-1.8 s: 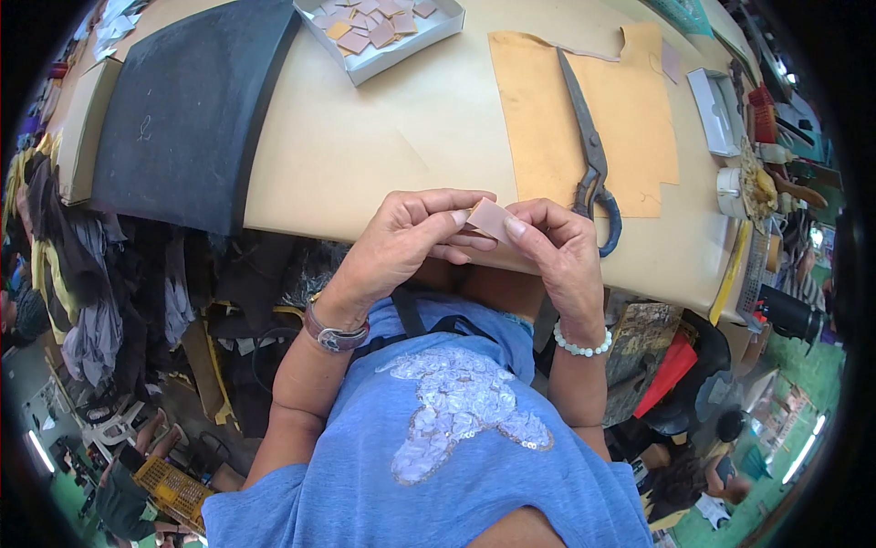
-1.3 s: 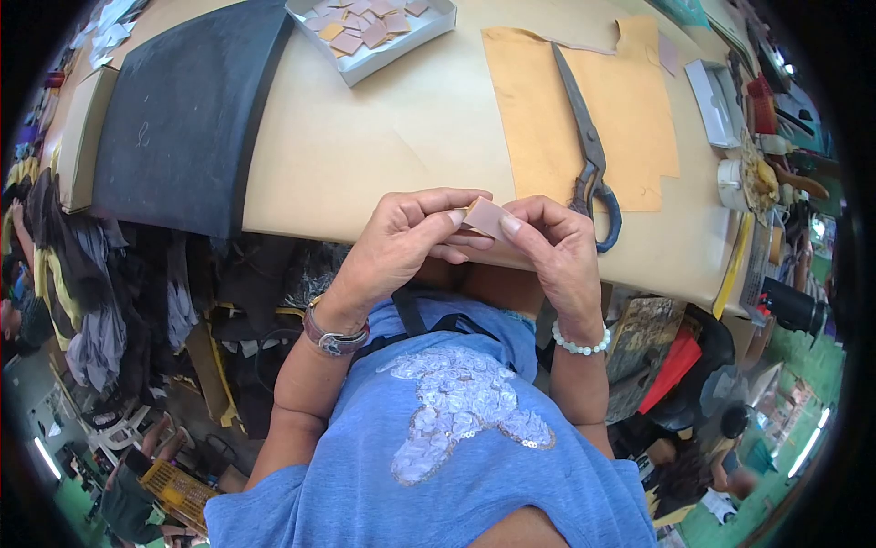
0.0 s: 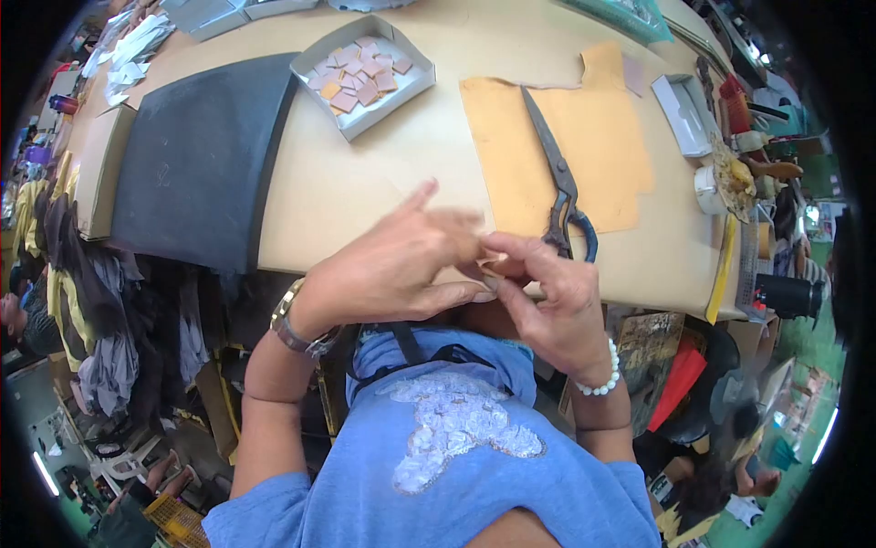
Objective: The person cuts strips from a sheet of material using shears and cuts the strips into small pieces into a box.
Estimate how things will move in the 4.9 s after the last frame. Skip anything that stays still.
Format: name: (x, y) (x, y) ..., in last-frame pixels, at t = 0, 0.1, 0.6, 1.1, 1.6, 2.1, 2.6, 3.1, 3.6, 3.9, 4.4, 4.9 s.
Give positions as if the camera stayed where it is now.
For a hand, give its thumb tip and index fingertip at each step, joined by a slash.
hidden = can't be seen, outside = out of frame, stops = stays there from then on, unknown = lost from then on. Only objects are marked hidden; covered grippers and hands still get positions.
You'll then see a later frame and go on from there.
large black metal shears: (560, 173) (560, 173) (563, 179) (498, 264) (473, 264) (502, 251) (500, 262) (476, 279) (471, 274) (465, 259) (461, 251) (455, 258)
shallow white box of small squares: (363, 78) (363, 78) (363, 78) (363, 78) (363, 78) (363, 72) (427, 146) stops
folded pink and orange strip: (490, 271) (486, 273) (400, 189) (395, 171) (421, 167) (392, 126) (439, 206) (431, 176) (426, 176) (429, 174) (430, 169) (422, 167)
left hand: (469, 277)/(484, 249) (468, 284)/(475, 276) (422, 155)/(436, 160) (406, 137)/(430, 150) (417, 158)/(432, 171) (393, 121)/(398, 129) (435, 207)/(442, 198) (433, 172)/(434, 151) (417, 173)/(424, 184) (422, 167)/(430, 177) (425, 164)/(429, 175) (417, 161)/(421, 170)
right hand: (498, 278)/(491, 236) (500, 282)/(497, 241) (568, 241)/(577, 229) (551, 364)/(520, 347) (541, 359)/(510, 350) (489, 339)/(503, 343) (490, 346)/(503, 350) (463, 380)/(492, 358) (458, 366)/(489, 351) (449, 356)/(483, 341) (441, 345)/(478, 334) (437, 338)/(470, 340)

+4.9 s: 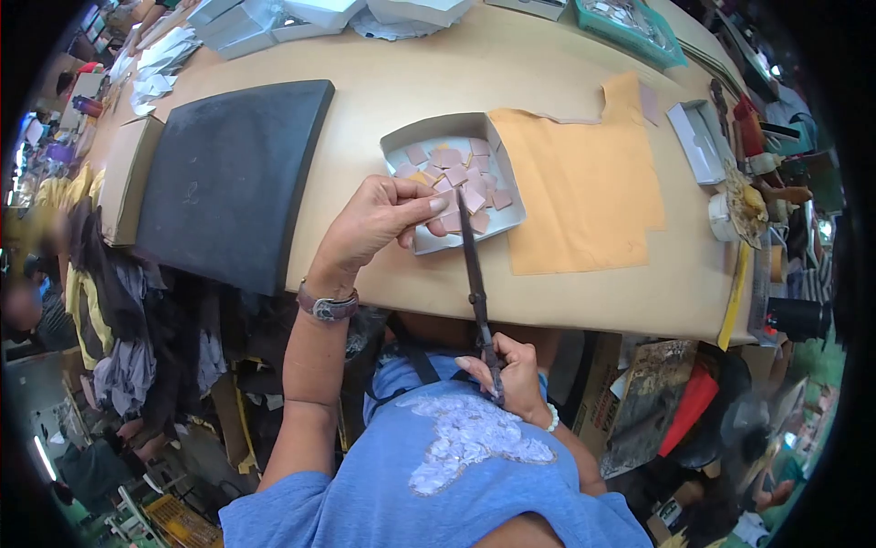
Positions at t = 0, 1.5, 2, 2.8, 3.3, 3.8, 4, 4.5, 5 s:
folded pink and orange strip: (448, 204) (445, 214) (435, 216) (450, 222) stops
left hand: (443, 199)/(447, 207) (439, 215)/(447, 212) (415, 211)/(420, 213) (436, 217)/(441, 214) (440, 216)/(445, 215) (438, 214)/(442, 214) (436, 211)/(440, 207) (445, 205)/(444, 195) (444, 213)/(445, 208)
right hand: (456, 365)/(488, 368) (446, 363)/(474, 358) (448, 355)/(477, 364) (441, 375)/(472, 360) (439, 377)/(471, 361) (441, 363)/(474, 364) (442, 358)/(476, 366) (435, 380)/(471, 364) (428, 373)/(463, 355)

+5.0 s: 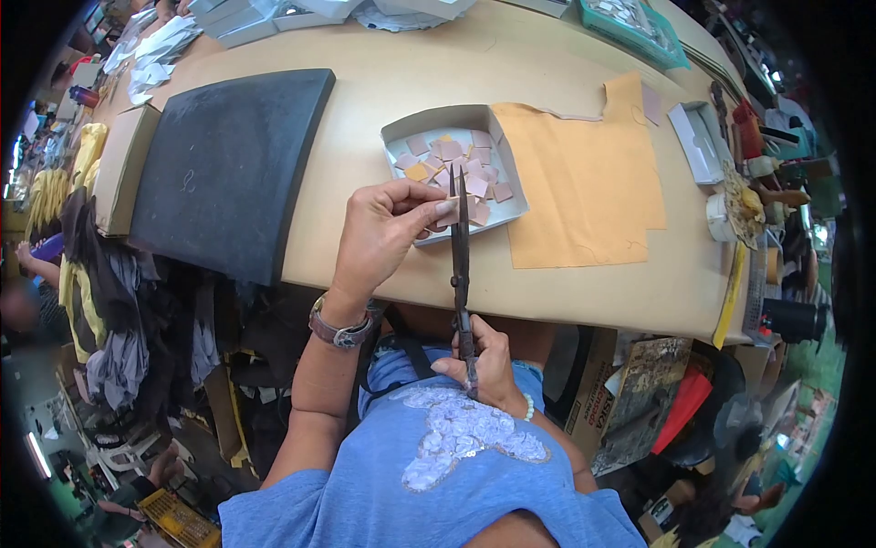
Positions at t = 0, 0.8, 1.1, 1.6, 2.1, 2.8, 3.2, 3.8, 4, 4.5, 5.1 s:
large black metal shears: (460, 278) (463, 271) (644, 288) (608, 313) (553, 360) (530, 306) (530, 306) (527, 307) (527, 308) (529, 292) (526, 282)
shallow white box of small squares: (454, 170) (454, 170) (458, 174) (388, 113) (383, 119) stops
left hand: (445, 203)/(447, 199) (435, 174)/(436, 172) (446, 155)/(442, 147) (446, 147)/(443, 133) (524, 206)/(515, 202) (516, 226)/(508, 192) (517, 229)/(510, 193) (516, 229)/(509, 192) (518, 229)/(510, 195) (515, 225)/(508, 186) (523, 203)/(509, 168)
right hand: (426, 365)/(461, 348) (441, 340)/(471, 348) (592, 312)/(593, 324) (581, 362)/(580, 373) (548, 437)/(547, 429) (509, 385)/(525, 374) (504, 384)/(521, 373) (503, 379)/(521, 380) (503, 377)/(521, 381) (506, 361)/(525, 363) (506, 341)/(525, 352)

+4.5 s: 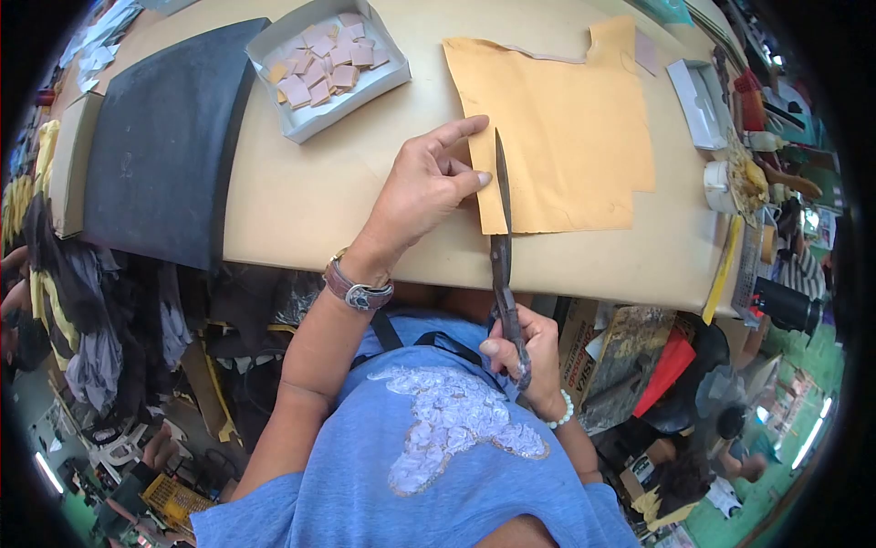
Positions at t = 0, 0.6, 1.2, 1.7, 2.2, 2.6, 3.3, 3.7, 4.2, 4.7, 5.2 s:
large black metal shears: (501, 263) (497, 250) (512, 220) (512, 218) (514, 191) (512, 193) (515, 160) (581, 145) stops
orange sheet of material: (556, 134) (556, 131) (565, 143) (570, 142) (574, 143) (573, 142) (570, 136) stops
long pink and orange strip: hidden (483, 178) (486, 174) (483, 169) (478, 153) (479, 153) (476, 144) (497, 174) (593, 213) (538, 236) (474, 212)
left hand: (484, 183)/(477, 135) (493, 157)/(477, 113) (484, 145)/(464, 95) (492, 132)/(465, 84) (479, 115)/(461, 68) (483, 116)/(459, 63) (478, 125)/(467, 75) (499, 162)/(505, 146) (564, 243)/(565, 196) (478, 213)/(480, 197) (446, 209)/(457, 189)
right hand: (473, 344)/(497, 345) (474, 322)/(496, 333) (487, 305)/(515, 315) (485, 303)/(513, 317) (489, 281)/(520, 298) (486, 281)/(515, 300) (491, 252)/(516, 267) (568, 206)/(592, 215) (636, 182)/(631, 183) (625, 230)/(616, 231) (487, 218)/(484, 200)

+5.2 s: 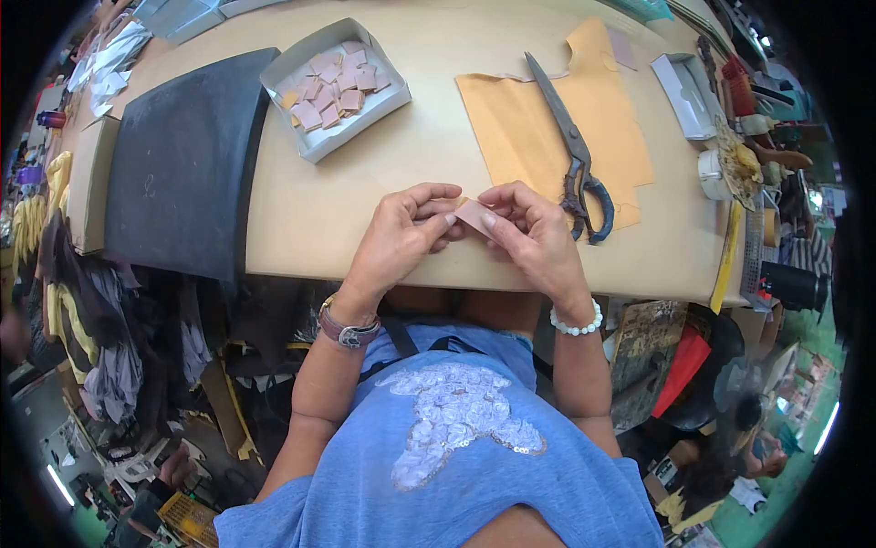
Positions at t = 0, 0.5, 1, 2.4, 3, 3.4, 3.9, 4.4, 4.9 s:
long pink and orange strip: (476, 216) (471, 209) (476, 203) (484, 198) (502, 212) (468, 190) (497, 213) (498, 239) (507, 259)
left hand: (450, 215)/(460, 197) (448, 199)/(459, 196) (455, 194)/(458, 198) (467, 182)/(470, 182) (477, 186)/(485, 185) (453, 183)/(460, 176) (443, 193)/(453, 182) (477, 241)/(479, 196) (501, 269)/(497, 281)
right hand: (488, 220)/(484, 205) (486, 208)/(487, 182) (491, 203)/(491, 178) (493, 195)/(497, 176) (510, 249)/(524, 233) (515, 259)/(553, 210) (530, 238)/(538, 207) (528, 255)/(552, 193) (520, 268)/(536, 226)

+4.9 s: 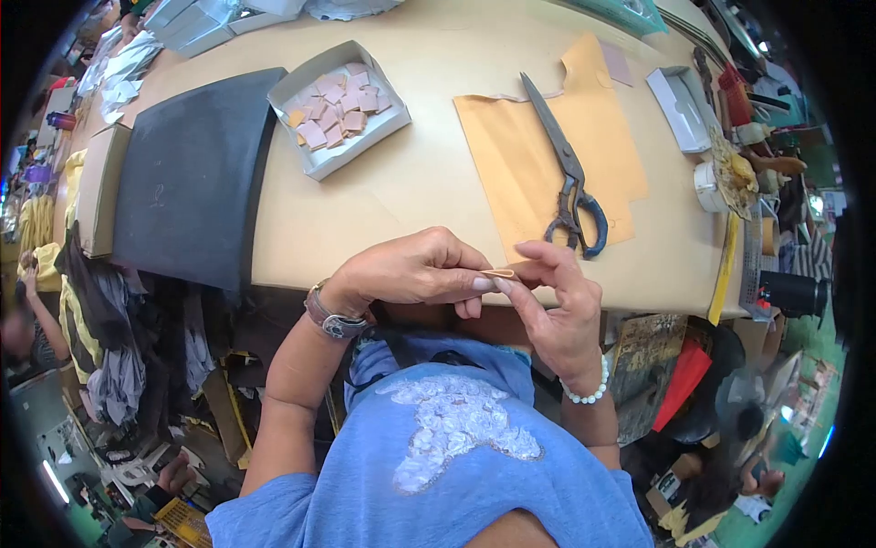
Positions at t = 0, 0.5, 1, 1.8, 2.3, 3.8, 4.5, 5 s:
large black metal shears: (569, 164) (573, 163) (486, 289) (465, 288) (466, 284) (375, 177) (378, 190) (384, 192)
long pink and orange strip: (498, 274) (420, 202) (391, 179) (412, 184) (397, 175) (312, 106) stops
left hand: (492, 284)/(490, 295) (430, 187)/(446, 196) (390, 156)/(413, 168) (397, 179)/(414, 184) (388, 168)/(401, 175) (304, 100)/(320, 109) (302, 102)/(316, 107) (303, 107)/(312, 119)
right hand: (510, 283)/(526, 243) (575, 224)/(589, 226) (538, 377)/(519, 368) (503, 377)/(505, 369) (465, 373)/(488, 355) (372, 270)/(416, 265) (376, 280)/(418, 279) (375, 284)/(416, 284)

